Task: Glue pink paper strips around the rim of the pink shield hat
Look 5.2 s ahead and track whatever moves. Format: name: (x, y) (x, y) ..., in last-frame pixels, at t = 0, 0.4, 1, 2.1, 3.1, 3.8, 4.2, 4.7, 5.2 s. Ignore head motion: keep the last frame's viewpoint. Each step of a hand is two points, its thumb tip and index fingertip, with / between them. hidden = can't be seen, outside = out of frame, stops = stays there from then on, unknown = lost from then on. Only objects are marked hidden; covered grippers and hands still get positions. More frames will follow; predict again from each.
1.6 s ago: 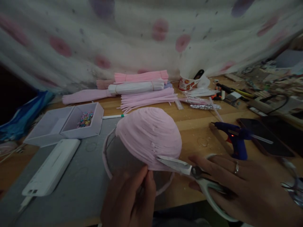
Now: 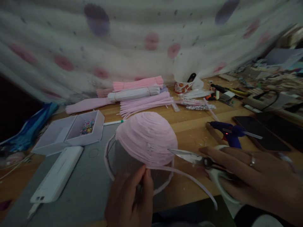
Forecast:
white-handled scissors: (206, 162) (207, 158) (194, 167) (197, 163) (201, 164) (199, 162) (200, 162) (200, 163) (206, 158)
left hand: (144, 168)/(147, 168) (145, 170)/(148, 170) (146, 172)/(150, 172) (150, 172)/(153, 171) (149, 174)/(153, 173) (152, 175)/(155, 171) (156, 177)/(158, 173) (153, 176)/(156, 174) (151, 171)/(154, 170)
right hand: (219, 163)/(201, 151) (220, 161)/(203, 147) (211, 169)/(190, 156) (211, 168)/(195, 153) (217, 170)/(199, 154) (211, 166)/(198, 151) (214, 170)/(199, 152) (215, 172)/(199, 154) (224, 168)/(206, 149)

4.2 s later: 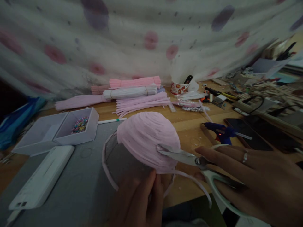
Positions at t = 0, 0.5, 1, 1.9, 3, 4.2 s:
pink dome-shaped hat with wire frame: (146, 144) (146, 145) (145, 143) (146, 144) (143, 142) (136, 141)
white-handled scissors: (199, 162) (198, 162) (204, 158) (199, 164) (205, 157) (184, 156)
left hand: (154, 177)/(157, 173) (152, 177)/(155, 175) (150, 172)/(153, 171) (151, 171)/(153, 171) (140, 167)/(143, 168) (120, 166)/(119, 166)
right hand: (212, 169)/(198, 152) (213, 171)/(197, 154) (222, 167)/(204, 149) (216, 167)/(201, 156) (224, 165)/(208, 152) (197, 162)/(185, 151)

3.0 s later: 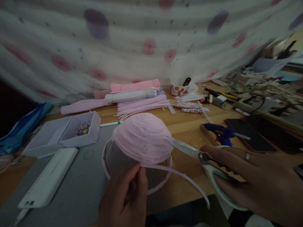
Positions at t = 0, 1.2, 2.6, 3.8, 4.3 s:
pink dome-shaped hat with wire frame: (142, 143) (135, 142) (133, 142) (134, 144) (134, 145)
white-handled scissors: (202, 156) (181, 157) (190, 147) (186, 143) (188, 142)
left hand: (138, 167)/(141, 167) (120, 166)/(119, 167) (115, 164)/(110, 165) (121, 168)/(117, 170) (126, 171)/(126, 172)
right hand: (220, 164)/(204, 151) (193, 162)/(182, 151) (200, 147)/(189, 139) (183, 143)/(177, 139) (157, 150)/(154, 149)

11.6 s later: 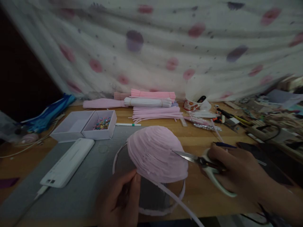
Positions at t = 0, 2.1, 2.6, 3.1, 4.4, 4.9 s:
pink dome-shaped hat with wire frame: (155, 158) hidden hidden (154, 159) hidden (133, 167)
white-handled scissors: (201, 161) (207, 164) (206, 165) (220, 148) (205, 165) (201, 163)
right hand: (206, 160)/(212, 166) (213, 162)/(220, 168) (217, 162)/(221, 168) (216, 152)/(230, 156) (203, 172)/(209, 165) (203, 170)/(203, 168)

